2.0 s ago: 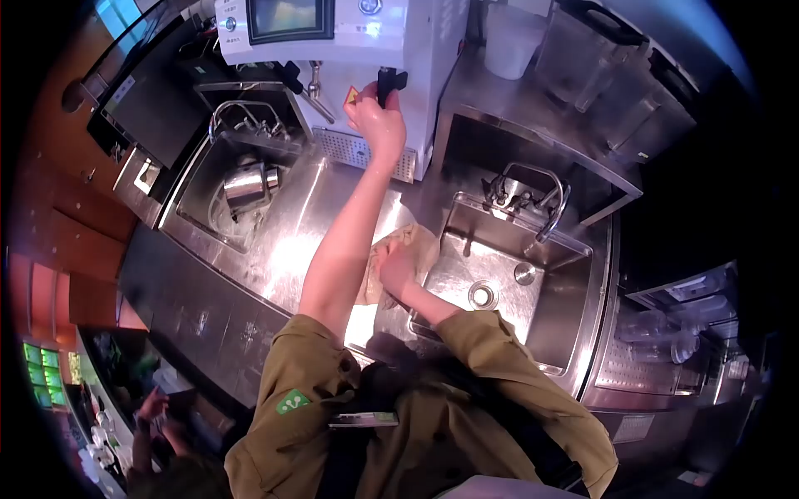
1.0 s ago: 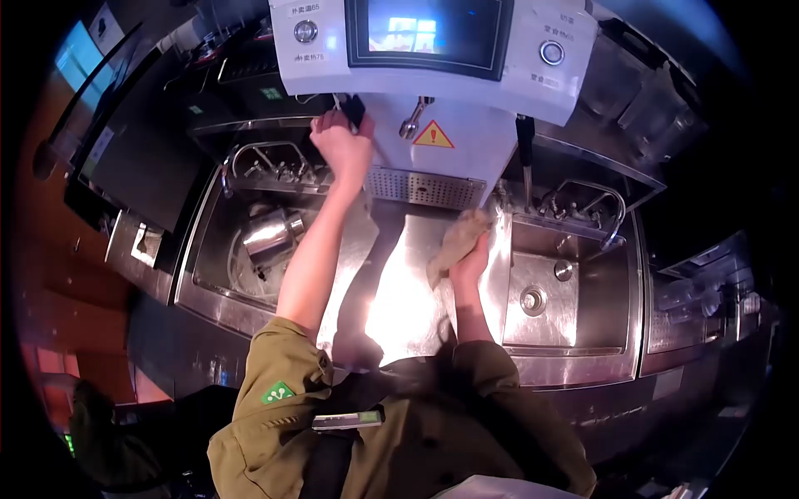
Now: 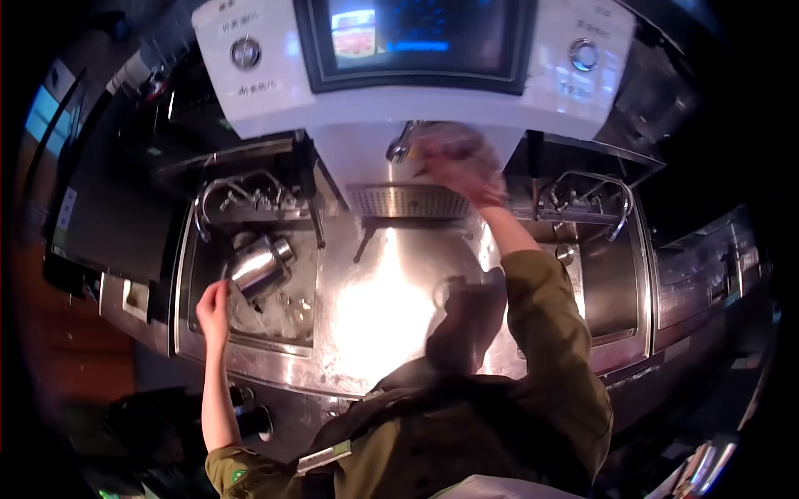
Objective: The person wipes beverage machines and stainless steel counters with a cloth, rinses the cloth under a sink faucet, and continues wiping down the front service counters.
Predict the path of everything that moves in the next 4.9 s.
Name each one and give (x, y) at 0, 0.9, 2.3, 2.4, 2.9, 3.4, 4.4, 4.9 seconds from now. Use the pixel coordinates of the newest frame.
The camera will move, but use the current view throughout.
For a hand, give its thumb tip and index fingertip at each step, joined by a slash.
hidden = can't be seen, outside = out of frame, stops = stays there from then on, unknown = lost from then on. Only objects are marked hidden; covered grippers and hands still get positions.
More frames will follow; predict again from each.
beige cleaning cloth: (454, 150) (450, 197) (483, 234) (482, 241) (457, 240) (457, 232) (448, 233) (443, 234)
perforated metal drip tray: (409, 202) (409, 202) (415, 200) (414, 201) (424, 195) (418, 193) (415, 195) (421, 192)
left hand: (222, 286)/(226, 282) (256, 353)/(260, 352) (398, 207)/(402, 202) (397, 210)/(401, 207) (393, 190)/(396, 194) (394, 184)/(397, 189) (397, 186)/(399, 181) (399, 182)/(402, 180)
right hand: (430, 156)/(430, 139) (454, 207)/(447, 190) (489, 232)/(493, 219) (492, 241)/(493, 229) (463, 227)/(467, 217) (484, 212)/(476, 200) (417, 210)/(412, 198) (463, 219)/(456, 213)

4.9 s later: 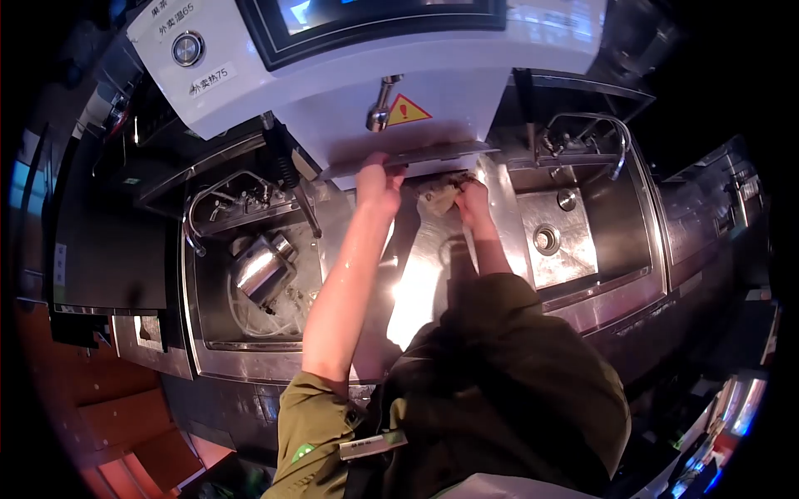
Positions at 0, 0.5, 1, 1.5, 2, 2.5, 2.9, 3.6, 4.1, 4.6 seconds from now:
beige cleaning cloth: (441, 197) (430, 194) (455, 234) (448, 258) (426, 144) outside (417, 179) (673, 28) hidden hidden
perforated metal drip tray: (409, 158) (409, 168) (411, 183) (403, 182) stops
left hand: (385, 152)/(387, 149) (385, 173)/(391, 172) (393, 197)/(397, 199) (326, 287)/(329, 280) (233, 271)/(238, 266) unknown
right hand: (458, 179)/(450, 174) (447, 161)/(442, 154) (461, 221)/(452, 213) (444, 259)/(436, 244) (443, 164)/(439, 133) (231, 47)/outside (447, 212)/(409, 193) (675, 68)/(683, 41) unknown

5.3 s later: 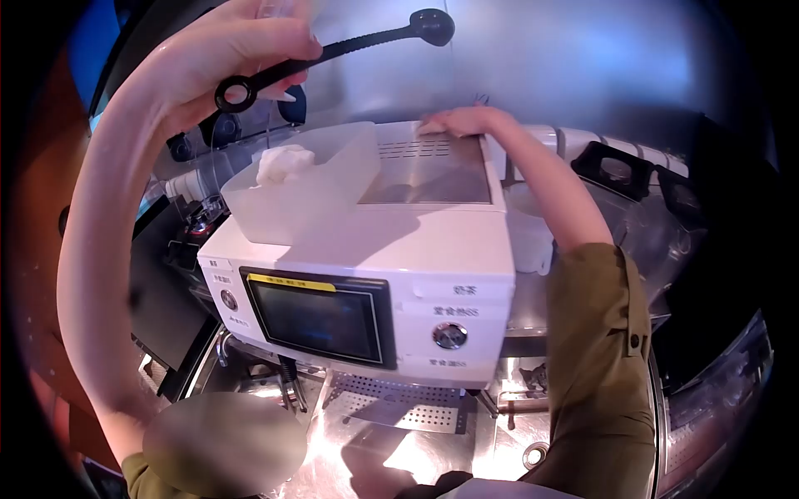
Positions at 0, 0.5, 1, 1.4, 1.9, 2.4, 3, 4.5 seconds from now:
beige cleaning cloth: (432, 125) (445, 212) outside (606, 497) outside outside (631, 332) (261, 278)
clear plastic cup: (277, 19) outside (444, 89) (421, 120) stops
black long-handled scoop: (337, 51) (383, 91) (445, 186) (462, 176) stops
black long-handled scoop: (199, 234) (199, 234) (199, 234) (199, 234) (199, 234) (133, 160) (506, 133) hidden
translucent plastic tub with white wad: (303, 187) (303, 187) (303, 187) (303, 187) (303, 187) (303, 187) (303, 187) (182, 142)
left hand: (323, 43)/(307, 39) (366, 83)/(347, 82) (470, 154)/(429, 159) (481, 181)/(377, 128) (227, 185)/(226, 187) (192, 133)/(196, 130) (572, 195)/(575, 204) (147, 176)/(140, 176)
right hand: (432, 130)/(421, 127) (471, 216)/(444, 208) (594, 483)/(593, 474) (649, 467)/(645, 460) (651, 490)/(635, 470) outside (640, 272)/(615, 244) (262, 287)/(294, 251)

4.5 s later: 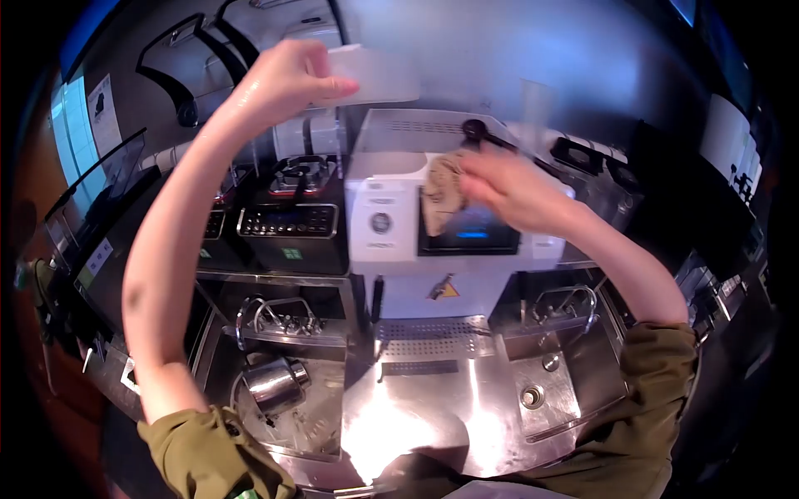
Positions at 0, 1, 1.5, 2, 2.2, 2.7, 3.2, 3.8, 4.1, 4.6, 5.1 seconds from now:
beige cleaning cloth: (442, 192) (373, 131) (384, 293) (398, 431) (443, 425) (389, 370) (325, 473) (199, 425) (252, 446) (378, 466) (556, 435)
steam wand with black grip: (377, 309) (377, 309) (377, 309) (377, 309) (377, 309) (383, 305) (388, 285) stops
translucent plastic tub with white wad: (362, 75) (252, 129) hidden hidden hidden hidden hidden hidden hidden hidden hidden
left hand: (351, 87)/(315, 85) (225, 148)/(219, 132) unknown
right hand: (466, 192)/(469, 174) (358, 131)/(376, 126) unknown

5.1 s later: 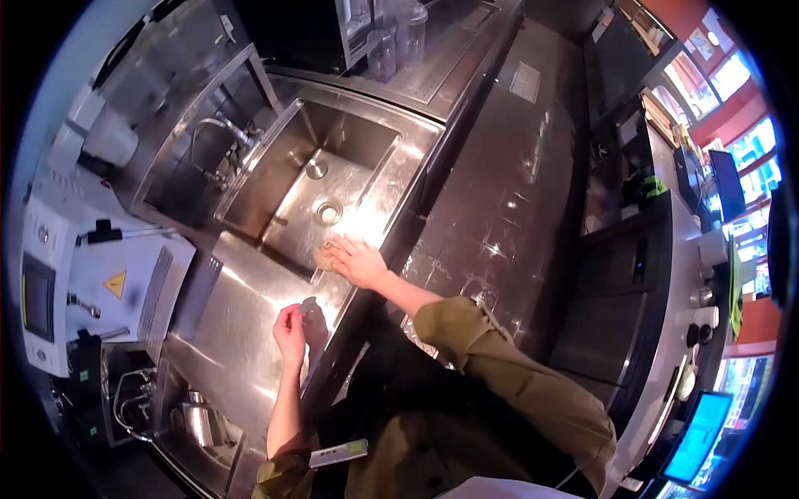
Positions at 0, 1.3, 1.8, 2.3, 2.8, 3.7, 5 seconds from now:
beige cleaning cloth: (328, 256) hidden (286, 169) (285, 188) (279, 188) (304, 182) hidden
left hand: (295, 312)/(298, 307) (283, 189)/(286, 189) (274, 167)/(275, 167) (277, 169)/(275, 182) (280, 184)/(289, 182) (288, 177)/(281, 182) (294, 162)/(288, 159)
right hand: (336, 266)/(333, 249) (255, 127)/(263, 124) (267, 157)/(277, 160) (279, 155)/(280, 178) (263, 174)/(271, 184) (293, 168)/(291, 164) (280, 163)/(279, 158)

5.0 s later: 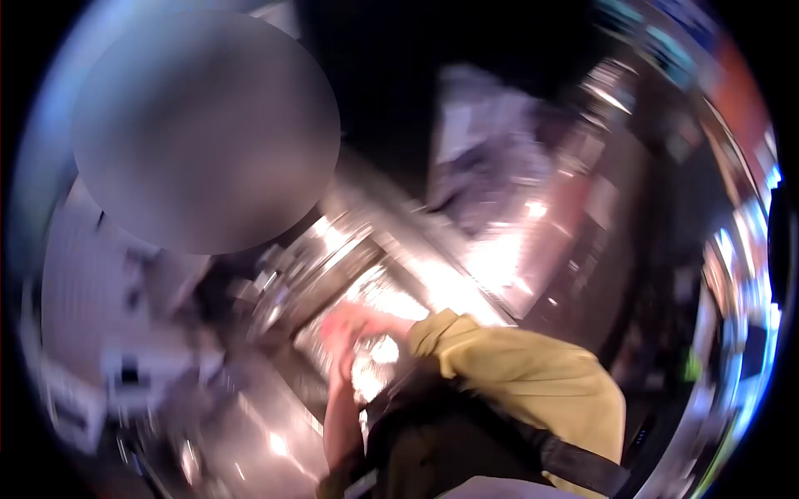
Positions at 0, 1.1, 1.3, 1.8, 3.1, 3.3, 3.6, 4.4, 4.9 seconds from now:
beige cleaning cloth: hidden hidden hidden hidden (629, 51) outside (644, 10) (644, 26) (647, 27)
left hand: (347, 323)/(342, 315) (365, 309)/(368, 301) (386, 344)/(393, 336) (388, 328)/(397, 315) (640, 191)/(626, 150) (607, 66)/(580, 46) (570, 51)/(523, 19) (634, 73)/(638, 59) (629, 54)/(634, 44)
right hand: (332, 312)/(332, 295) (337, 279)/(335, 288) (352, 311)/(351, 317) (419, 335)/(414, 333) (617, 45)/(632, 13) outside (644, 2)/outside (645, 30)/(649, 18) (644, 24)/(649, 16)

